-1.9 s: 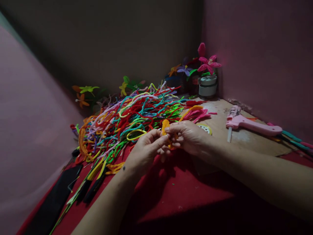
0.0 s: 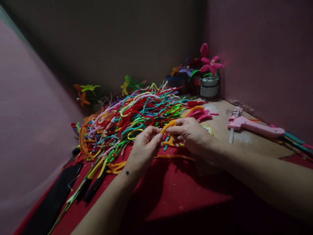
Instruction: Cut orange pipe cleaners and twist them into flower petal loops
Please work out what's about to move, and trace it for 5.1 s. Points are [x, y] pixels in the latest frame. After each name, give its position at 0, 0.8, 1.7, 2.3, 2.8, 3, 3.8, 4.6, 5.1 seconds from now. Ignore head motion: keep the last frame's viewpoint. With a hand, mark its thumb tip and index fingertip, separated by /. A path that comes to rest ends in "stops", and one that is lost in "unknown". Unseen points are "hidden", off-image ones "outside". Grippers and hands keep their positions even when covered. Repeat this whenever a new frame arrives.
orange pipe cleaner petal loop: [168, 127] [168, 127] [162, 126] [162, 124] [165, 128] [164, 126] [166, 135] [167, 135] [164, 129]
left hand: [167, 134]/[163, 137] [168, 137]/[166, 143] [161, 133]/[161, 135] [164, 135]/[162, 140] [164, 137]/[163, 142] [164, 136]/[164, 140] [167, 138]/[166, 142] [168, 138]/[165, 145] [165, 135]/[164, 142]
right hand: [167, 131]/[167, 132] [168, 135]/[168, 135] [164, 135]/[165, 133] [165, 129]/[169, 129] [165, 134]/[169, 136] [163, 132]/[167, 136] [166, 126]/[170, 132] [168, 125]/[175, 128] [167, 130]/[170, 132]

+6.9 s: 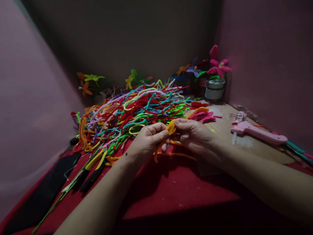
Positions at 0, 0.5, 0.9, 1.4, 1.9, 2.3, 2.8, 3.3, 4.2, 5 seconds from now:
orange pipe cleaner petal loop: [171, 129] [172, 131] [173, 131] [172, 130] [170, 122] [169, 140] [171, 145] [164, 138] [166, 135] [163, 132]
left hand: [170, 132]/[168, 137] [172, 136]/[167, 142] [172, 135]/[168, 141] [172, 135]/[167, 139] [170, 128]/[169, 134] [168, 127]/[167, 131] [166, 130]/[165, 134] [164, 131]/[162, 136] [164, 128]/[162, 137] [161, 123]/[160, 134]
right hand: [173, 123]/[175, 126] [173, 122]/[180, 125] [175, 121]/[182, 124] [175, 119]/[181, 125] [171, 123]/[170, 129] [165, 134]/[169, 142] [165, 139]/[168, 145] [164, 143]/[167, 151] [164, 140]/[167, 149] [164, 136]/[165, 139]

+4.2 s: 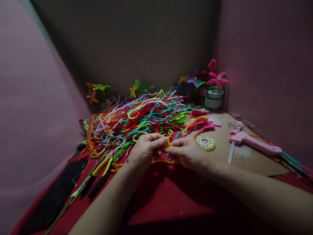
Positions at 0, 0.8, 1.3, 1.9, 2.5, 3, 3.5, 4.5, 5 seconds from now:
orange pipe cleaner petal loop: [169, 145] [166, 142] [172, 135] [171, 137] [169, 138] [170, 139] [168, 139] [171, 148] [172, 137]
left hand: [167, 139]/[165, 146] [165, 133]/[163, 144] [173, 144]/[170, 148] [170, 141]/[168, 143] [170, 140]/[168, 140] [171, 140]/[170, 140] [171, 141]/[169, 143] [169, 137]/[170, 140] [175, 141]/[169, 143]
right hand: [166, 150]/[170, 158] [167, 146]/[168, 148] [170, 138]/[173, 141] [170, 142]/[175, 148] [168, 145]/[173, 150] [169, 147]/[173, 152] [168, 149]/[174, 154] [168, 147]/[173, 153] [172, 140]/[172, 144]

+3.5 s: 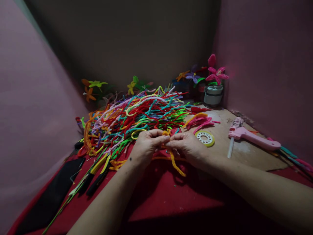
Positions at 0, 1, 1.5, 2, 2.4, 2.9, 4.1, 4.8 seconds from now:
orange pipe cleaner petal loop: [167, 135] [170, 145] [171, 133] [172, 134] [173, 133] [173, 132] stops
right hand: [167, 145]/[173, 150] [166, 143]/[172, 149] [170, 137]/[171, 141] [170, 141]/[172, 143] [169, 139]/[174, 142] [170, 137]/[170, 137] [172, 133]/[172, 134] [172, 135]/[174, 137]

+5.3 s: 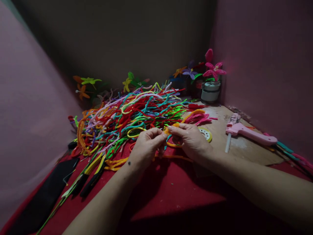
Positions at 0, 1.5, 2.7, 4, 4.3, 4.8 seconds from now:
orange pipe cleaner petal loop: [167, 131] [166, 128] [168, 129] [173, 128] [170, 126] [165, 135]
left hand: [169, 134]/[166, 142] [167, 134]/[164, 142] [167, 137]/[166, 144] [170, 140]/[164, 152] [160, 129]/[159, 133] [167, 136]/[166, 138]
right hand: [170, 127]/[174, 134] [174, 119]/[169, 130] [168, 127]/[168, 130] [172, 122]/[175, 127] [166, 130]/[169, 134] [162, 144]/[168, 145]

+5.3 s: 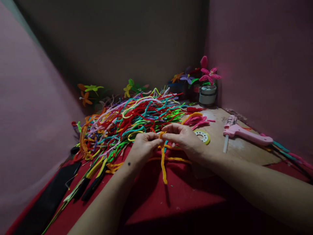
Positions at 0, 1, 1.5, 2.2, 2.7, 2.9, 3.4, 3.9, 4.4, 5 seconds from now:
orange pipe cleaner petal loop: [162, 137] [166, 137] [165, 136] [179, 116] [190, 114] stops
long orange pipe cleaner: [157, 158] [157, 158] [157, 158] [157, 158] [157, 158] [157, 158] [157, 159] [140, 133] [163, 135] [159, 128]
left hand: [167, 141]/[164, 144] [165, 139]/[168, 142] [167, 142]/[166, 147] [178, 118]/[176, 124] [186, 113]/[183, 117] [176, 120]/[174, 125] [155, 158]/[156, 159] [144, 136]/[142, 140] [162, 135]/[164, 129] [149, 126]/[154, 128]
right hand: [163, 137]/[162, 133] [169, 138]/[168, 137] [170, 132]/[170, 133] [157, 182]/[167, 182] [156, 179]/[162, 178] [158, 169]/[172, 172] [170, 123]/[175, 136] [169, 128]/[166, 126] [171, 122]/[171, 124] [178, 116]/[179, 116]

